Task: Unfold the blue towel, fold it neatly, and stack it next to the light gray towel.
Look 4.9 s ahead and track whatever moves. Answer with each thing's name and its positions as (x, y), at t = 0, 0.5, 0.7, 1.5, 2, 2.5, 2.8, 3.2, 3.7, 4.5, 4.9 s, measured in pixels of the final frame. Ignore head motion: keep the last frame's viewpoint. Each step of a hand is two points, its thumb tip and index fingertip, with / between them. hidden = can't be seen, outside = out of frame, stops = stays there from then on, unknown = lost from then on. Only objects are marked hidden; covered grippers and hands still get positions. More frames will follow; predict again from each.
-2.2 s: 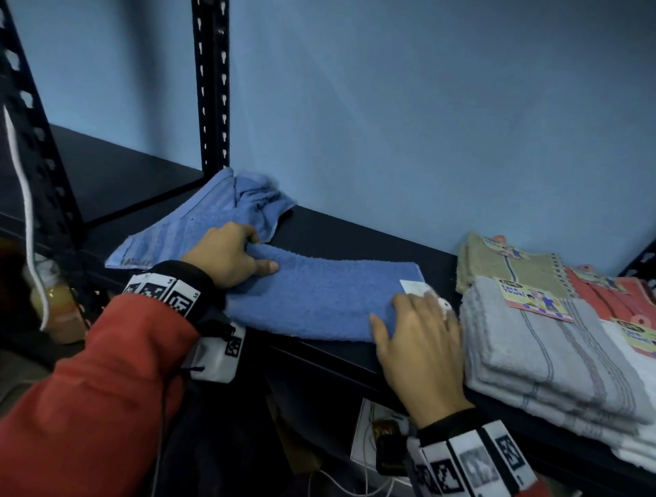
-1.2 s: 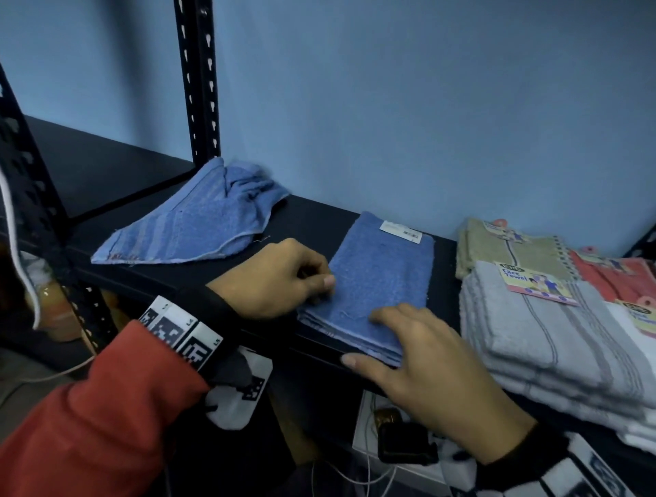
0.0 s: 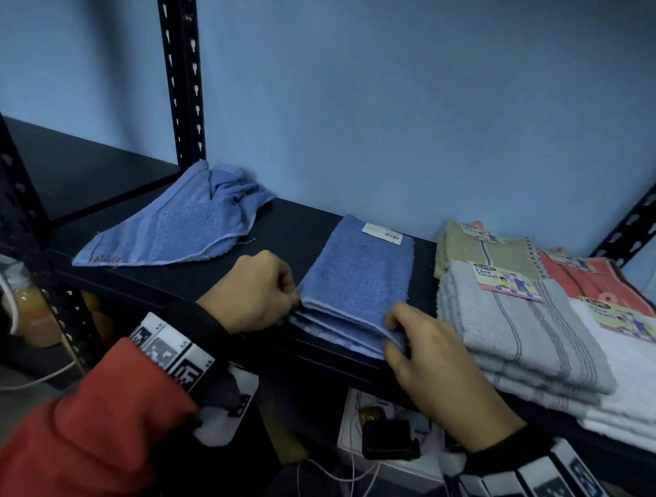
blue face towel: (357, 283) (356, 282) (355, 283) (356, 285) (354, 289) (344, 305) (328, 329) (331, 325) (352, 298) (350, 305) (354, 309)
left hand: (300, 292)/(290, 303) (321, 275)/(301, 297) (331, 309)/(292, 320) (300, 303)/(321, 303) (301, 320)/(307, 313) (311, 252)/(300, 259) (310, 266)/(295, 251) (294, 280)/(313, 268) (313, 267)/(318, 262) (348, 298)/(327, 258) (378, 346)/(367, 293)
right hand: (385, 342)/(392, 341) (378, 326)/(398, 345) (378, 334)/(399, 343) (389, 394)/(376, 357) (360, 378)/(365, 357) (373, 321)/(385, 302) (381, 323)/(403, 292) (379, 318)/(369, 304) (387, 292)/(381, 278) (357, 297)/(365, 277) (393, 309)/(375, 279)

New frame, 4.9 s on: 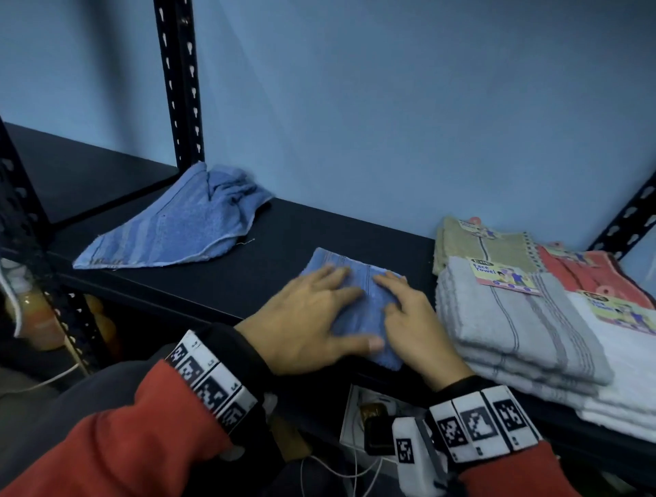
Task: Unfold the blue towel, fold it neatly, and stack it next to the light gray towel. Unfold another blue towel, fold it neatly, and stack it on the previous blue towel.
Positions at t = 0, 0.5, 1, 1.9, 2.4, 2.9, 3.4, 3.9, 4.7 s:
blue face towel: (354, 305) (344, 256) (350, 286) (343, 296) (345, 277) (379, 238) (396, 240) stops
blue face towel: (186, 220) (186, 220) (186, 220) (186, 220) (186, 220) (186, 220) (186, 220) (227, 214) (326, 250)
left hand: (377, 341)/(366, 290) (311, 221)/(326, 227) (318, 233)/(312, 220) (317, 283)/(299, 256) (295, 282)/(289, 287) (298, 297)/(290, 276) (242, 253)/(220, 232) (281, 264)/(266, 268) (349, 218)/(346, 216)
right hand: (392, 305)/(374, 276) (376, 280)/(382, 270) (381, 327)/(378, 307) (357, 308)/(381, 291) (335, 298)/(341, 297) (391, 249)/(392, 243) (341, 276)/(350, 252) (329, 316)/(338, 287) (368, 232)/(381, 245)

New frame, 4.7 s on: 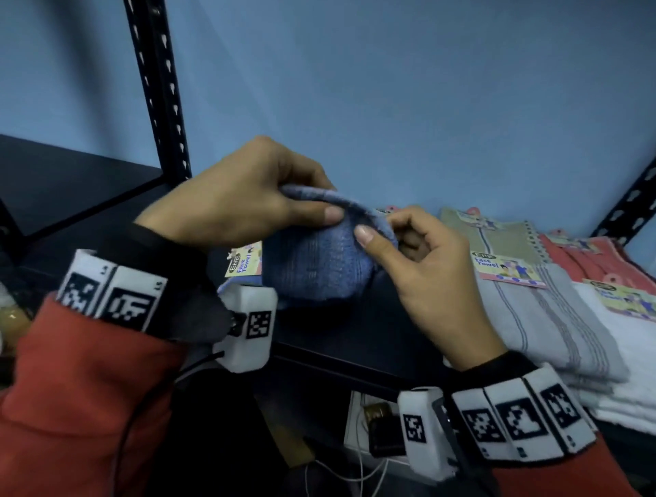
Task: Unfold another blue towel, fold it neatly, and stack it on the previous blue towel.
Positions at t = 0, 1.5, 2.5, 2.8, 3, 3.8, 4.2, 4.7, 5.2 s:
blue face towel: (318, 251) (355, 263) (307, 259) (365, 293) (340, 280) (264, 243) (264, 238) (380, 263) (361, 316)
left hand: (340, 218)/(336, 215) (396, 183)/(390, 195) (188, 117)/(195, 136) (388, 274)/(380, 242) (348, 231)/(337, 218) (215, 145)/(218, 134) (215, 142)/(217, 133) (197, 161)/(193, 150) (368, 210)/(367, 189)
right hand: (361, 231)/(376, 245) (396, 231)/(394, 235) (413, 229)/(412, 243) (394, 229)/(388, 236) (370, 265)/(383, 259) (489, 227)/(488, 236) (351, 323)/(354, 320) (569, 210)/(547, 200) (429, 250)/(439, 240)

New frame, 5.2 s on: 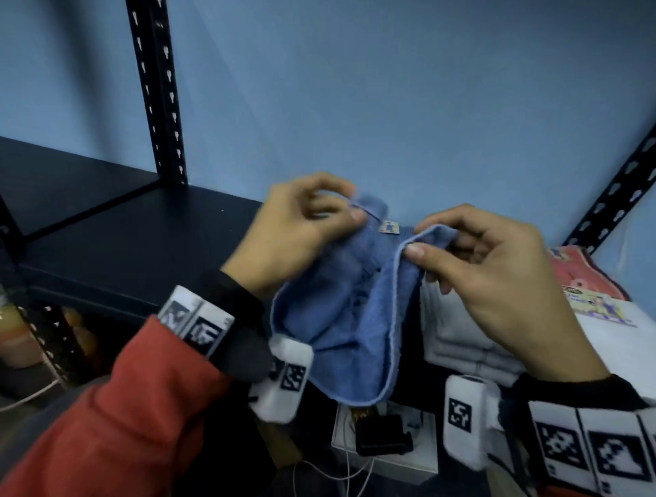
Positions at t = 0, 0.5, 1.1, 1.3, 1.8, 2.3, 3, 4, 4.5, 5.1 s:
blue face towel: (348, 313) (362, 316) (377, 307) (375, 254) (363, 285) (379, 265) (374, 273) (310, 257) (285, 249) (364, 313)
left hand: (356, 216)/(355, 197) (387, 238)/(399, 224) (359, 253)/(376, 225) (265, 226)/(270, 218) (381, 224)/(354, 204) (360, 232)/(336, 248) (312, 246)/(305, 219) (247, 82)/(260, 84) (199, 112)/(212, 120) (413, 219)/(422, 217)
right hand: (409, 252)/(417, 243) (425, 237)/(424, 215) (467, 219)/(459, 213) (524, 207)/(515, 201) (433, 213)/(431, 213) (469, 196)/(470, 198) (473, 194)/(477, 184) (373, 269)/(369, 269) (399, 290)/(392, 294) (413, 231)/(412, 220)

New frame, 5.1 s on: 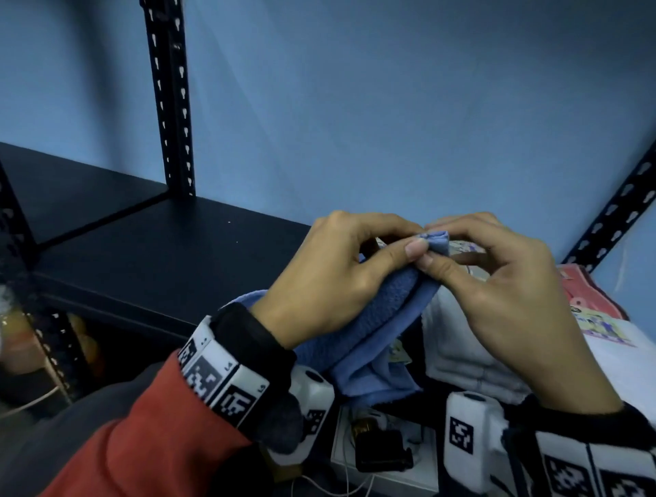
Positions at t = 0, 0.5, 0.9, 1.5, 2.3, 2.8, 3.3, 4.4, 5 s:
blue face towel: (369, 328) (395, 291) (367, 261) (366, 288) (347, 340) (351, 341) (349, 340) (351, 339) (364, 328)
left hand: (417, 239)/(426, 237) (316, 257)/(302, 248) (263, 174)/(261, 177) (284, 195)/(263, 209) (357, 250)/(359, 244) (332, 235)/(341, 230) (337, 265)/(348, 243) (334, 265)/(325, 271) (314, 255)/(311, 252)
right hand: (417, 251)/(416, 240) (542, 200)/(540, 201) (501, 165)/(505, 158) (487, 212)/(493, 217) (365, 262)/(375, 274) (365, 280)/(373, 289) (362, 297)/(366, 294) (370, 297)/(374, 296) (406, 258)/(398, 251)

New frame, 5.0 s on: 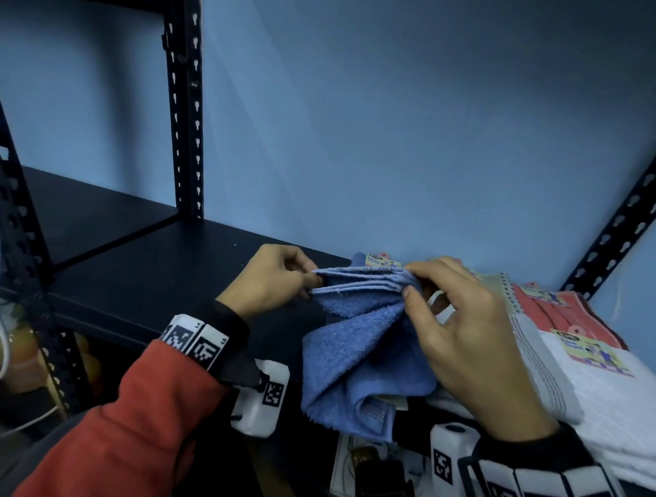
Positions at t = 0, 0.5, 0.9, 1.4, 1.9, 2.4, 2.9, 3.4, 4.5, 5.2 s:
blue face towel: (364, 354) (366, 346) (362, 357) (347, 346) (276, 270) (302, 348) (307, 343) (308, 339) (221, 317) (202, 306)
left hand: (316, 281)/(314, 278) (392, 250)/(401, 242) (389, 237)/(403, 232) (381, 216)/(391, 212) (213, 146)/(236, 149) (252, 282)/(245, 257) (284, 292)/(289, 267) (273, 304)/(239, 279) (201, 302)/(211, 276) (151, 301)/(163, 287)
right hand: (404, 287)/(396, 281) (403, 272)/(405, 265) (385, 271)/(396, 274) (359, 284)/(368, 275) (359, 330)/(380, 345) (388, 321)/(385, 309) (368, 338)/(372, 321) (375, 343)/(376, 328) (265, 334)/(293, 336) (239, 307)/(255, 290)

